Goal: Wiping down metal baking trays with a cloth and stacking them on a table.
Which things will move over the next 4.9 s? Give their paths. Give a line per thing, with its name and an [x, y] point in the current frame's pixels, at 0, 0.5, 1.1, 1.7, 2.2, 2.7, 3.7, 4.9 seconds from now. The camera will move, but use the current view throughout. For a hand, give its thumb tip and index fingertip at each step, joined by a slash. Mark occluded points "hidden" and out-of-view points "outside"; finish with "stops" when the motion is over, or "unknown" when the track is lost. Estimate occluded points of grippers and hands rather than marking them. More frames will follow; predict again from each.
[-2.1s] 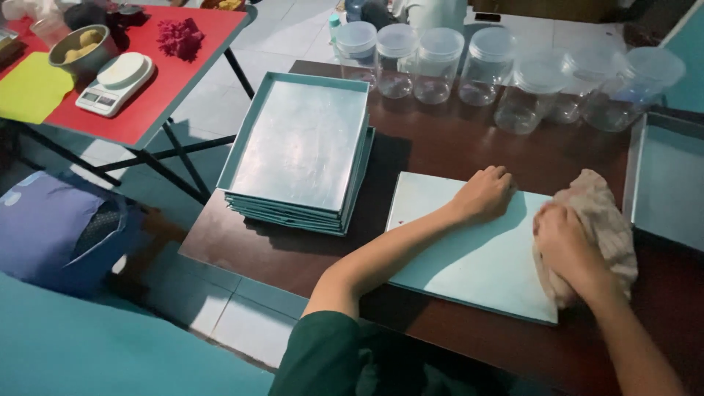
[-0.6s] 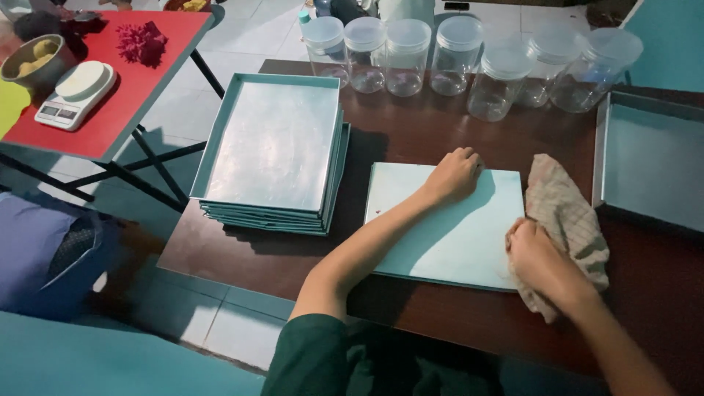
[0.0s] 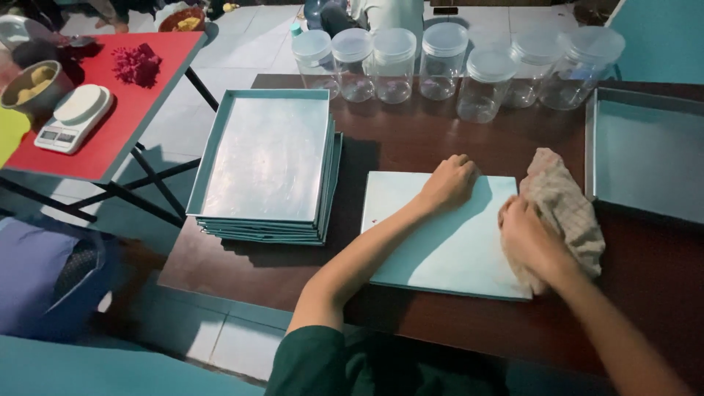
beige cloth: [557, 220] [559, 231] [559, 222] [561, 229] [566, 203] [569, 207] [561, 209] [565, 222]
left hand: [474, 175]/[473, 174] [470, 169]/[468, 168] [470, 169]/[473, 168] [473, 172]/[472, 171] [468, 170]/[468, 169] [469, 168]/[471, 167] [471, 169]/[473, 169] [507, 197]/[511, 175]
right hand: [497, 215]/[511, 211] [502, 237]/[514, 239] [502, 225]/[513, 221] [508, 238]/[519, 244] [518, 195]/[530, 187] [506, 194]/[517, 200] [508, 192]/[519, 189] [582, 166]/[596, 166]

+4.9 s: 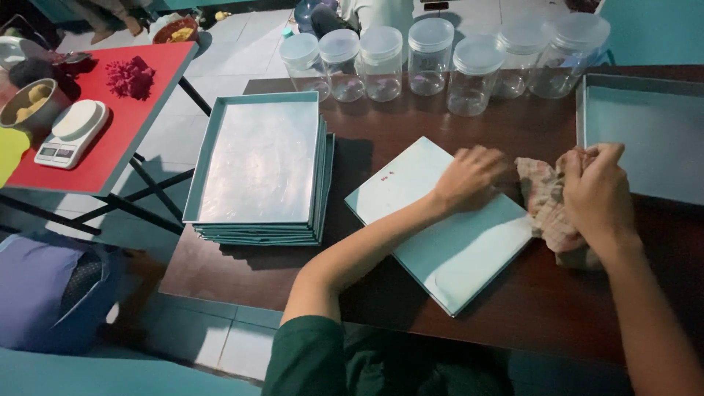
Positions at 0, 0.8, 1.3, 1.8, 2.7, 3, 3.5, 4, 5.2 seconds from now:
beige cloth: [559, 211] [540, 211] [543, 223] [544, 225] [548, 217] [551, 248] [558, 229] [551, 214] [537, 212]
left hand: [502, 189]/[504, 168] [463, 161]/[463, 156] [460, 154]/[458, 152] [460, 154]/[457, 155] [468, 154]/[464, 155] [466, 148]/[460, 156] [471, 155]/[465, 157] [469, 156]/[468, 158] [459, 158]/[468, 146]
right hand: [572, 155]/[587, 153] [477, 188]/[477, 177] [480, 195]/[488, 194] [485, 203]/[492, 197] [486, 198]/[495, 190] [486, 247]/[495, 246] [490, 231]/[499, 228] [490, 179]/[502, 171] [485, 193]/[515, 156]

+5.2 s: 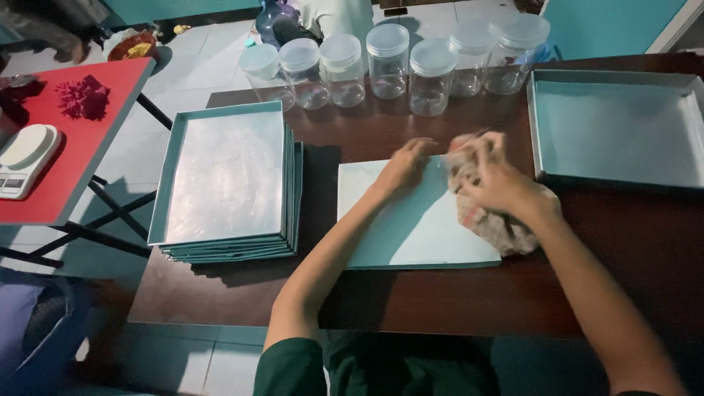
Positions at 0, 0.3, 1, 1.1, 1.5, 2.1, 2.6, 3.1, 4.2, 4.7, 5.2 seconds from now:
beige cloth: [500, 204] [510, 203] [510, 189] [506, 188] [508, 188] [495, 173] [503, 175] [527, 206] [538, 219] [531, 206] [532, 200]
left hand: [426, 157]/[434, 145] [416, 155]/[412, 151] [419, 152]/[414, 157] [419, 158]/[415, 158] [418, 153]/[415, 158] [409, 154]/[408, 148] [409, 154]/[408, 148] [409, 157]/[409, 149] [408, 153]/[408, 149] [406, 151]/[406, 149] [418, 152]/[417, 149]
right hand: [452, 189]/[476, 152] [455, 194]/[462, 183] [443, 177]/[452, 178] [438, 185]/[444, 179] [436, 183]/[441, 177] [428, 163]/[432, 153] [439, 163]/[443, 158] [467, 195]/[486, 184] [481, 222]/[489, 210] [472, 179]/[482, 171] [475, 180]/[487, 153]

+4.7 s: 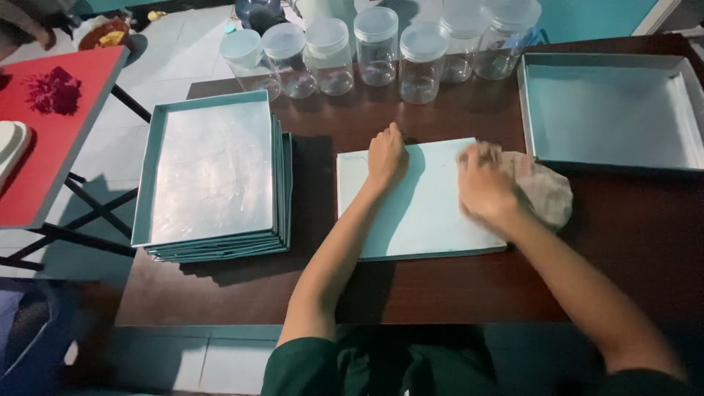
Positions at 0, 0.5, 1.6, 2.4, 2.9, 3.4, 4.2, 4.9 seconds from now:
metal baking tray: [414, 200] [418, 200] [404, 226] [410, 226] [411, 226] [409, 222] [411, 225] [405, 208]
beige cloth: [523, 191] [522, 185] [513, 199] [513, 190] [516, 195] [517, 200] [514, 194] [507, 201]
left hand: [396, 138]/[396, 137] [408, 139]/[407, 136] [424, 148]/[426, 140] [419, 150]/[418, 145] [419, 145]/[415, 145] [419, 141]/[414, 144] [419, 144]/[416, 146] [418, 128]/[416, 123]
right hand: [464, 165]/[473, 157] [466, 166]/[477, 138] [447, 186]/[449, 173] [442, 158]/[451, 133] [444, 168]/[454, 153] [444, 185]/[452, 180] [439, 163]/[459, 142] [464, 168]/[480, 148]

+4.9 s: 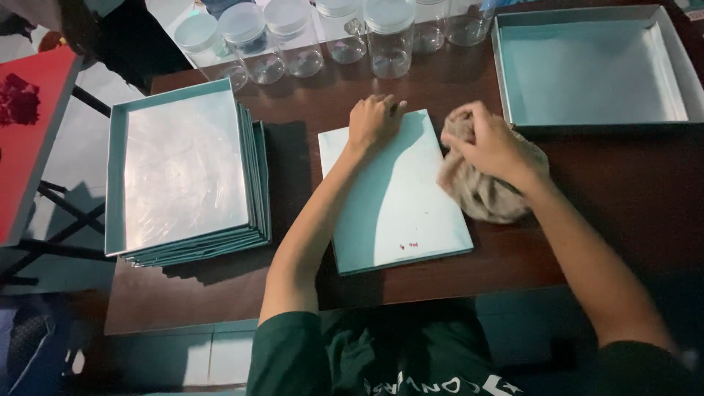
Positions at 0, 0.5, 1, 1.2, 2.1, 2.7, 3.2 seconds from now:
metal baking tray: [389, 190] [398, 190] [395, 189] [401, 189] [402, 195] [402, 197] [389, 196]
beige cloth: [489, 174] [494, 168] [480, 157] [480, 153] [500, 197] [503, 168] [484, 192]
left hand: [395, 106]/[393, 101] [401, 174]/[368, 135] [397, 149]/[382, 128] [399, 149]/[387, 128] [382, 145]/[386, 140] [422, 142]/[427, 135] [370, 131]/[365, 113]
right hand: [444, 144]/[458, 122] [461, 152]/[462, 127] [428, 139]/[435, 115] [426, 127]/[436, 108] [454, 178]/[461, 152] [468, 126]/[485, 121] [430, 173]/[436, 155]

